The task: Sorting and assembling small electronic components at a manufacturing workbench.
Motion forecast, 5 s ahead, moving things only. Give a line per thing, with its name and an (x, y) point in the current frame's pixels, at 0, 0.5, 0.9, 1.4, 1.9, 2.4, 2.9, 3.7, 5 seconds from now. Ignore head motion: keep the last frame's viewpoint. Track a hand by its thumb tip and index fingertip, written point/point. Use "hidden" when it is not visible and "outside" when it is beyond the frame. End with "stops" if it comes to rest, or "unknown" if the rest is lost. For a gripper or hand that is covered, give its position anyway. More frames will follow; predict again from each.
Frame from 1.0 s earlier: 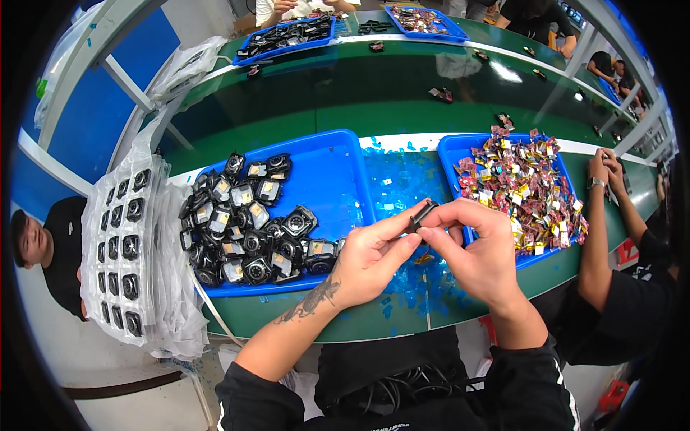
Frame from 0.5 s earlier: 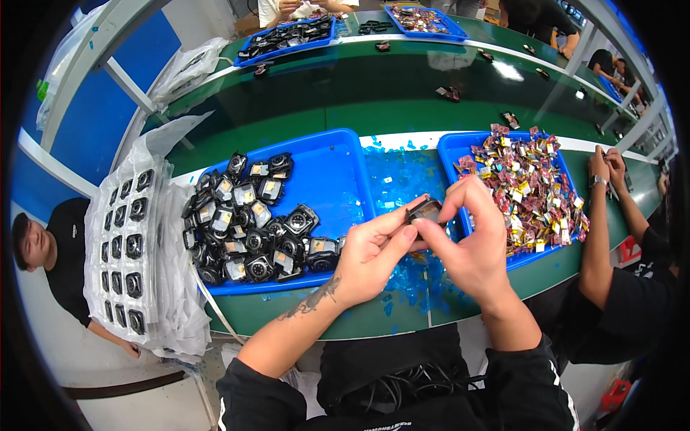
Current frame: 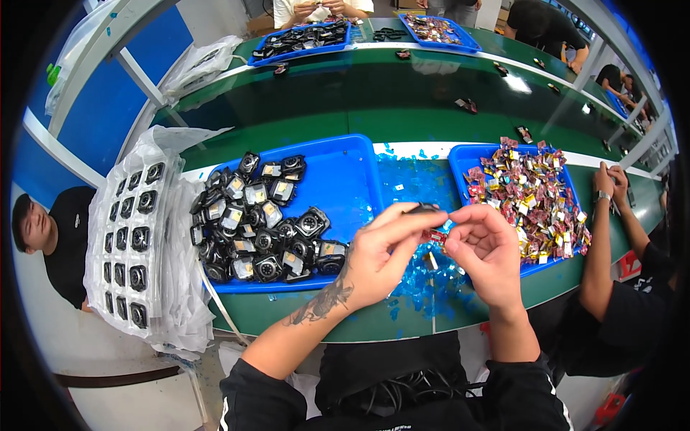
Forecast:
black watch case with attached circuit board: (427, 217) (434, 224) (427, 237) (428, 232) (429, 231) (425, 233) (425, 235) (406, 129) (451, 123)
black square watch case: hidden hidden hidden hidden hidden (352, 257) (352, 257) (352, 257) (426, 218)
left hand: (416, 230)/(427, 195) (431, 251)/(445, 230) (429, 250)/(436, 242) (428, 247)/(436, 221) (434, 250)/(437, 206) (428, 252)/(433, 212) (429, 246)/(433, 213) (430, 306)/(466, 307) (406, 200)/(436, 212)
right hand: (451, 242)/(452, 229) (454, 241)/(458, 236) (451, 248)/(455, 239) (444, 245)/(461, 223) (445, 240)/(468, 227) (443, 244)/(466, 232) (436, 244)/(451, 215) (414, 135)/(425, 115) (459, 226)/(457, 214)

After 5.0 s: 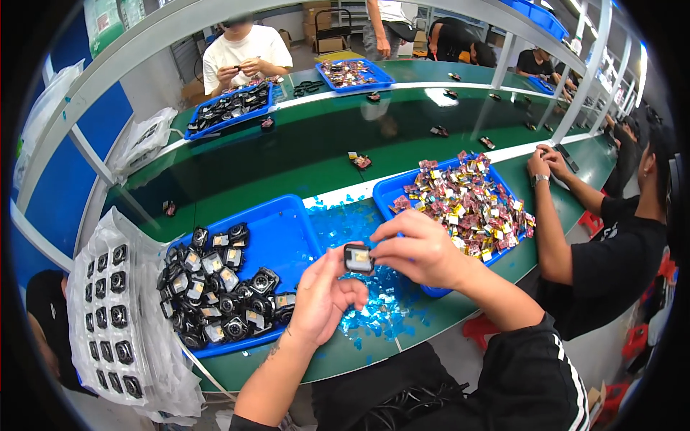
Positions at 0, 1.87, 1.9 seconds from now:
black square watch case: (358, 259) (341, 269) (342, 269)
left hand: (331, 250)/(362, 252) (356, 282)/(356, 285) (355, 280)/(355, 285)
right hand: (384, 259)/(377, 251) (382, 273)/(383, 268) (386, 266)/(386, 262)

